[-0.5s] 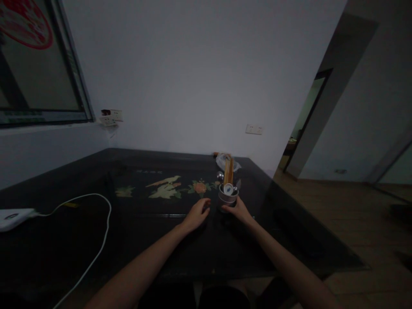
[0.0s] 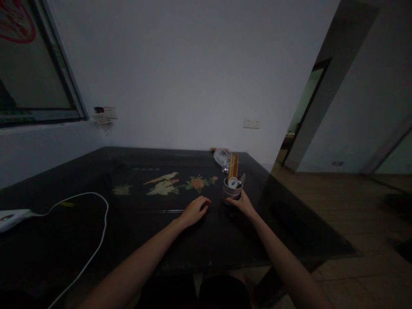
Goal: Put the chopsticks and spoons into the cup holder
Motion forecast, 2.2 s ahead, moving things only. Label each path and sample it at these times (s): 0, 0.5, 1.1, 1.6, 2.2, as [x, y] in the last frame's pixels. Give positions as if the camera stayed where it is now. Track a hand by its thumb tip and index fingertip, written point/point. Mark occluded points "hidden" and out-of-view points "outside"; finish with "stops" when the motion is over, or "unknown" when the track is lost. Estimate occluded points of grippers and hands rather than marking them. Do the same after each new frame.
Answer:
left hand: [207, 207]/[211, 204] [207, 207]/[211, 204] [207, 208]/[211, 207] [204, 200]/[208, 202] [197, 202]/[193, 210]
right hand: [227, 198]/[232, 187] [230, 198]/[235, 187] [230, 198]/[235, 187] [242, 207]/[247, 215] [204, 204]/[204, 210]

